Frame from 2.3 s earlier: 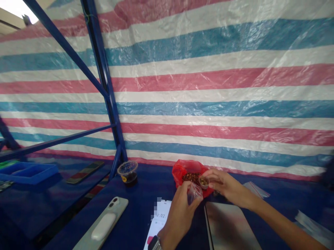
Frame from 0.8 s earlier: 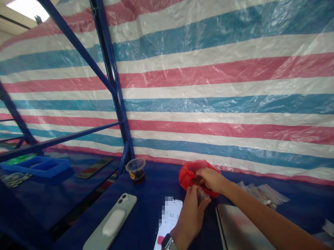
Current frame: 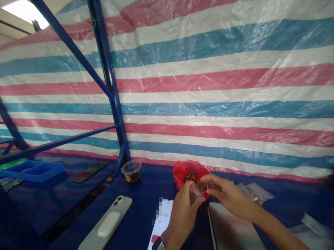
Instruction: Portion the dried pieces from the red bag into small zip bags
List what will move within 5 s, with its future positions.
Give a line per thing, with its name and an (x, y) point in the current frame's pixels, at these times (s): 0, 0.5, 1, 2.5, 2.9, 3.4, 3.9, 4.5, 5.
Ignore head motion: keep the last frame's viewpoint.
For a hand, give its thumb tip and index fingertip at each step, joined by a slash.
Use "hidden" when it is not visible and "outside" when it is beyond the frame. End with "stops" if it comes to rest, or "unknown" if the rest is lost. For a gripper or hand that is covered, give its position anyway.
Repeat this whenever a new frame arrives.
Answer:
small clear zip bag: (195, 194) (197, 195) (196, 192) (194, 187) (197, 190) (188, 185) (203, 188) (220, 194) (186, 192)
small clear scoop cup: (202, 186) (201, 179) (193, 176) (204, 174) (199, 183) hidden hidden hidden hidden
left hand: (200, 197)/(197, 185) (202, 197)/(200, 188) (199, 192)/(197, 188) (197, 190)/(194, 178) (200, 194)/(197, 179) (191, 186)/(186, 172) (209, 194)/(192, 167) (215, 190)/(210, 175) (193, 197)/(190, 185)
right hand: (206, 188)/(198, 183) (206, 181)/(194, 179) (196, 172)/(191, 174) (205, 177)/(200, 174) (208, 187)/(190, 184) (198, 179)/(190, 174) (207, 183)/(205, 187) (222, 180)/(221, 187) (197, 176)/(193, 178)

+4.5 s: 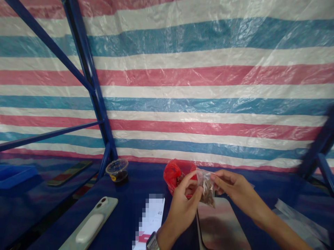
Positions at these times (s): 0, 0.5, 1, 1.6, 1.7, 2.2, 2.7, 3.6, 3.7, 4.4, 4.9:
small clear zip bag: (206, 189) (174, 188) (179, 188) (177, 184) (175, 181) (170, 177) (174, 179) (183, 186) (183, 186) (177, 183) (181, 180)
small clear scoop cup: hidden hidden hidden (191, 180) (190, 178) (188, 180) (190, 181) (188, 180) (188, 180) (185, 169) (187, 173)
left hand: (201, 186)/(198, 171) (180, 193)/(177, 182) (187, 196)/(182, 184) (182, 190)/(179, 178) (180, 186)/(177, 177) (178, 181)/(174, 173) (181, 183)/(178, 177) (185, 185)/(186, 182) (186, 185)/(186, 182) (182, 179)/(180, 180) (184, 188)/(179, 169)
right hand: (208, 175)/(207, 182) (185, 172)/(182, 175) unknown

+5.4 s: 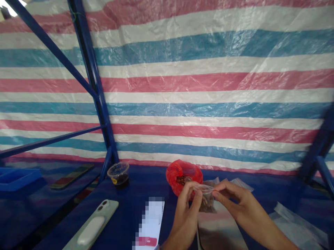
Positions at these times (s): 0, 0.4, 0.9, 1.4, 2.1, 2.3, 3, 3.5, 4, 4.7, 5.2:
small clear zip bag: (206, 199) (207, 199) (223, 229) (223, 228) (223, 228) (223, 228) (208, 198) (191, 185) (190, 185) (211, 208) (217, 222)
left hand: (202, 189)/(204, 188) (206, 188)/(206, 194) (193, 187)/(198, 191) (191, 193)/(198, 200) (188, 193)/(195, 199) (189, 194)/(195, 200) (191, 187)/(193, 185) (187, 175)/(192, 192) (185, 181)/(189, 177) (204, 191)/(210, 197) (194, 192)/(200, 195)
right hand: (211, 190)/(211, 198) (211, 191)/(210, 197) (217, 201)/(218, 210) (236, 193)/(232, 197) (238, 193)/(234, 196) (229, 198)/(226, 201) (209, 183)/(208, 192) (189, 172)/(192, 180) (191, 173)/(192, 181) (221, 196)/(221, 203) (226, 202)/(225, 208)

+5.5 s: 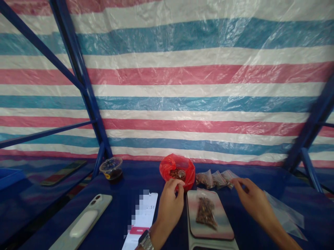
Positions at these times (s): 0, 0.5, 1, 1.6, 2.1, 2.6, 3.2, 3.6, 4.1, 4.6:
small clear zip bag: (206, 211) (206, 211) (206, 211) (206, 211) (194, 185) (183, 176) (183, 177) (198, 183) (203, 209) (205, 210)
left hand: (181, 182)/(186, 186) (178, 182)/(185, 185) (179, 182)/(185, 185) (184, 185)/(191, 188) (181, 176)/(190, 184) (180, 172)/(187, 177) (180, 178)/(180, 169) (187, 185)/(191, 173) (183, 184)/(191, 190) (177, 180)/(183, 188)
right hand: (232, 179)/(228, 182) (233, 179)/(230, 182) (223, 182)/(223, 189) (213, 190)/(215, 200) (196, 170)/(198, 179) (183, 165)/(184, 171) (185, 164)/(186, 172) (206, 178)/(205, 181) (218, 200)/(219, 209) (227, 186)/(226, 193)

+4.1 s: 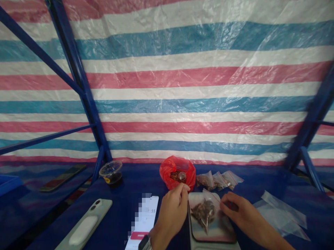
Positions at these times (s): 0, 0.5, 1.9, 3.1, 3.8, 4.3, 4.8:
small clear zip bag: (205, 211) (207, 213) (202, 204) (208, 201) (215, 202) (239, 179) (243, 181)
left hand: (184, 186)/(192, 192) (178, 183)/(184, 191) (200, 184)/(202, 195) (203, 189)/(203, 194) (201, 189)/(206, 188) (190, 182)/(197, 180) (191, 181)/(198, 184)
right hand: (219, 202)/(221, 212) (228, 187)/(227, 195) (207, 191)/(207, 186) (206, 191)/(206, 181) (222, 184)/(226, 183) (244, 174)/(242, 176) (271, 195)/(272, 199)

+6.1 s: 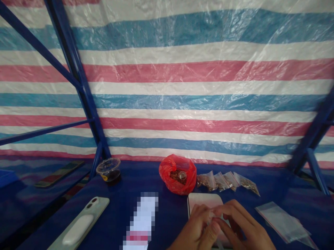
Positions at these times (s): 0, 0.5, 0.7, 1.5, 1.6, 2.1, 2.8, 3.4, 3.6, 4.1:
small clear zip bag: (219, 226) (218, 227) (218, 231) (199, 205) (186, 191) (169, 183) (174, 187) (168, 181) stops
left hand: (222, 224)/(230, 225) (224, 235)/(225, 214) outside/(231, 224) (204, 201)/(206, 195) (193, 188)/(194, 185) (172, 177)/(175, 178) (179, 180)/(180, 184) (166, 168)/(174, 171) (166, 167)/(174, 169) (164, 166)/(171, 167)

